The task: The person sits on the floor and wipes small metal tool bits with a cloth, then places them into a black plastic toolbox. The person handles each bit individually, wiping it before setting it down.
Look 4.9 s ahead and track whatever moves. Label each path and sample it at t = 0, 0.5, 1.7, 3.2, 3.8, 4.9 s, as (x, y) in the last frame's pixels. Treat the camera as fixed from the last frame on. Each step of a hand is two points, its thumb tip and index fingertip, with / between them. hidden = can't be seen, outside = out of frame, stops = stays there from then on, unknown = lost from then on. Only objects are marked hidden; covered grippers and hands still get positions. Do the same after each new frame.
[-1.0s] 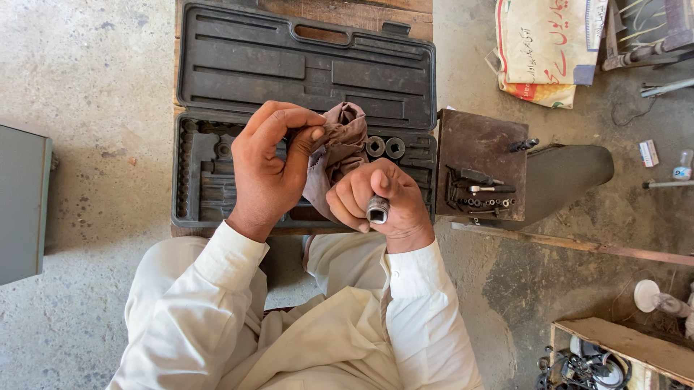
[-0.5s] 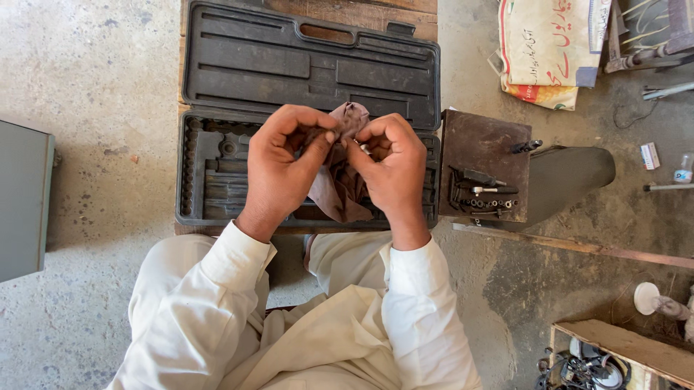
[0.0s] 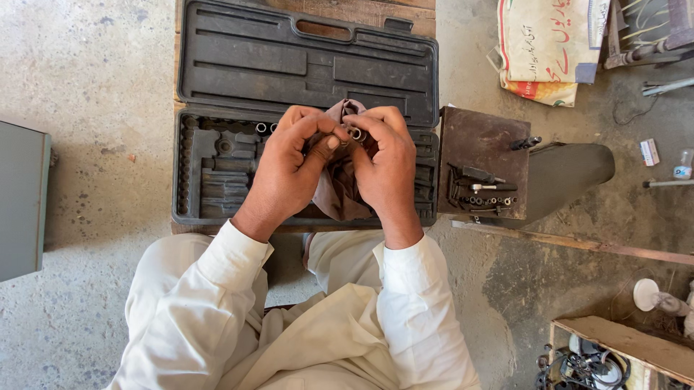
left hand: (336, 139)/(342, 132) (338, 144)/(339, 129) (319, 140)/(328, 129) (326, 143)/(333, 130) (325, 145)/(326, 122) (323, 139)/(324, 130)
right hand: (352, 139)/(348, 118) (345, 142)/(343, 121) (340, 143)/(342, 128) (339, 143)/(341, 129) (340, 149)/(339, 126) (366, 119)/(347, 150)

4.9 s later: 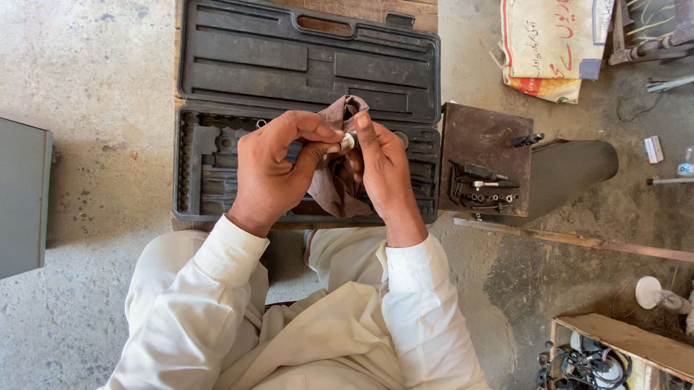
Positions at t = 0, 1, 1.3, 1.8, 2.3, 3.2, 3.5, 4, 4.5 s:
silver metal socket tool: (346, 142) (338, 138) (345, 144) (341, 132) (349, 145) (347, 142) (341, 130) (348, 155) (367, 178)
left hand: (323, 137)/(323, 128) (326, 135)/(326, 116) (333, 144)/(336, 121) (319, 128)/(320, 106) (330, 138)/(334, 119) (332, 136)/(334, 112) (319, 125)/(319, 99) (326, 146)/(343, 132) (331, 161)/(348, 137)
right hand: (366, 117)/(347, 148) (356, 121)/(340, 139) (362, 112)/(344, 148) (343, 134)/(341, 119) (370, 114)/(345, 150) (371, 117)/(342, 143) (341, 134)/(337, 122) (356, 127)/(338, 156) (390, 179)/(356, 175)

